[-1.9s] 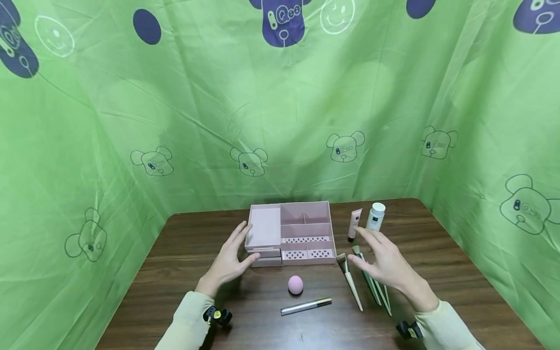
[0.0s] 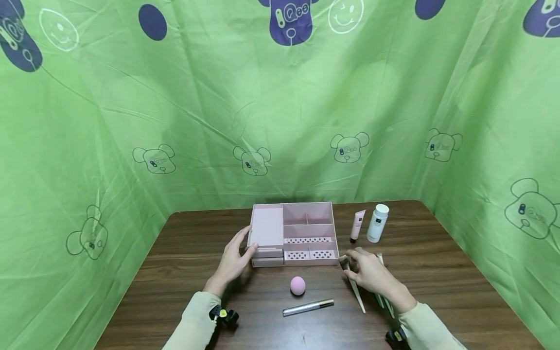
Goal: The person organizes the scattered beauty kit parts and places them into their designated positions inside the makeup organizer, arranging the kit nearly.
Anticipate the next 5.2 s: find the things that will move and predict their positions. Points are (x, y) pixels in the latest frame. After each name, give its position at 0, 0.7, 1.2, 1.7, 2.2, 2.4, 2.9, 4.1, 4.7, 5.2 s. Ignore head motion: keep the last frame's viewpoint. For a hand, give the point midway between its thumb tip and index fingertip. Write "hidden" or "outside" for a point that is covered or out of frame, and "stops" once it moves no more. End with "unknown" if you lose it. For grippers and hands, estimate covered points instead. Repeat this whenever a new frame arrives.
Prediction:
thick cream-handled makeup brush: (353, 284) (355, 284) (356, 278) (347, 266) (329, 253) (322, 248) (306, 239) (276, 222) (265, 223) (262, 221)
right hand: (345, 264) (346, 270) (347, 261) (339, 250) (321, 238) (315, 234) (298, 224) (271, 210) (261, 211) (259, 210)

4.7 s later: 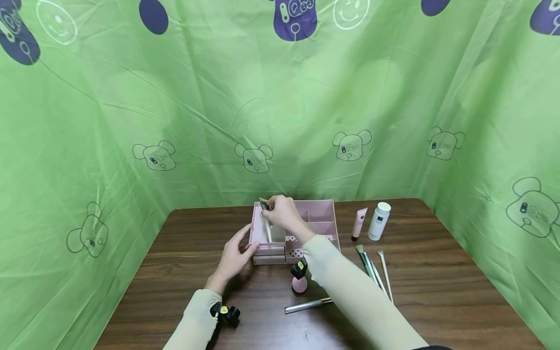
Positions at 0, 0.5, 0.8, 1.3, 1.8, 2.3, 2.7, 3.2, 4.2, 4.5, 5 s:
right hand: (263, 209) (261, 208) (260, 209) (258, 208) (257, 207) (260, 207) (266, 207) (278, 211) (318, 222) (330, 226) (347, 236)

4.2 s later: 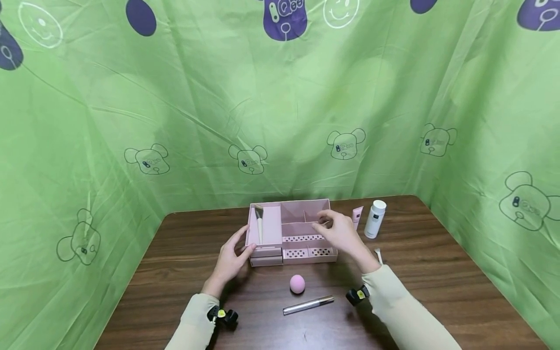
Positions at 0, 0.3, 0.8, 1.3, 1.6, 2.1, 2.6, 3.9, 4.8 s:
green makeup brush: (368, 272) (368, 272) (368, 272) (368, 272) (368, 272) (368, 272) (367, 272) (361, 263) (349, 252)
right hand: (313, 222) (325, 226) (343, 236) (352, 242) (357, 245) (359, 253) (359, 259) (355, 253) (342, 239)

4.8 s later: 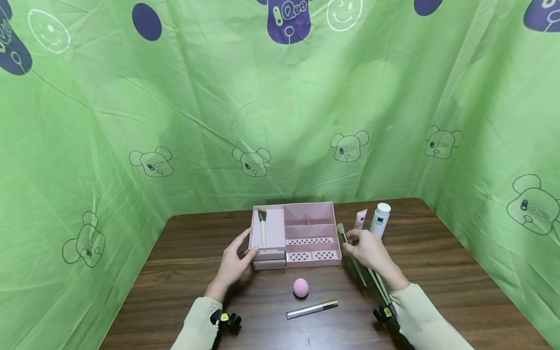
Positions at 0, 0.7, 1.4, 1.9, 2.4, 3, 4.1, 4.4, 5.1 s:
green makeup brush: (353, 256) (335, 240) (321, 232) (308, 227) (299, 224) (289, 221) (274, 219) (271, 222) (269, 227)
right hand: (346, 242) (327, 228) (311, 219) (299, 213) (290, 211) (281, 209) (268, 207) stops

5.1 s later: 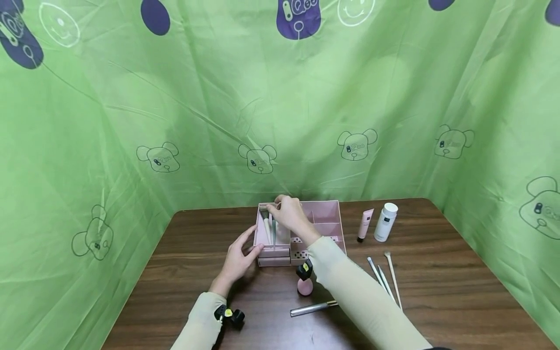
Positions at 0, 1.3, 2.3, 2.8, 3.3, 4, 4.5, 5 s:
right hand: (269, 204) (292, 210) (321, 223) (339, 232) (357, 240) (382, 248) (388, 254) (391, 266)

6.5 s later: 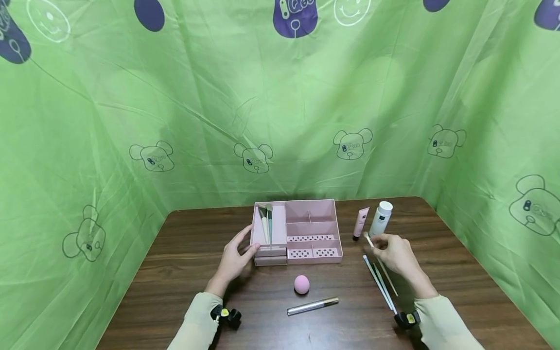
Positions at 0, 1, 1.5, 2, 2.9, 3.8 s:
thin white makeup brush: (382, 265) (350, 244) (329, 236) (314, 231) (296, 222) (282, 218)
right hand: (372, 246) (342, 227) (321, 216) (307, 212) (291, 205) (279, 203)

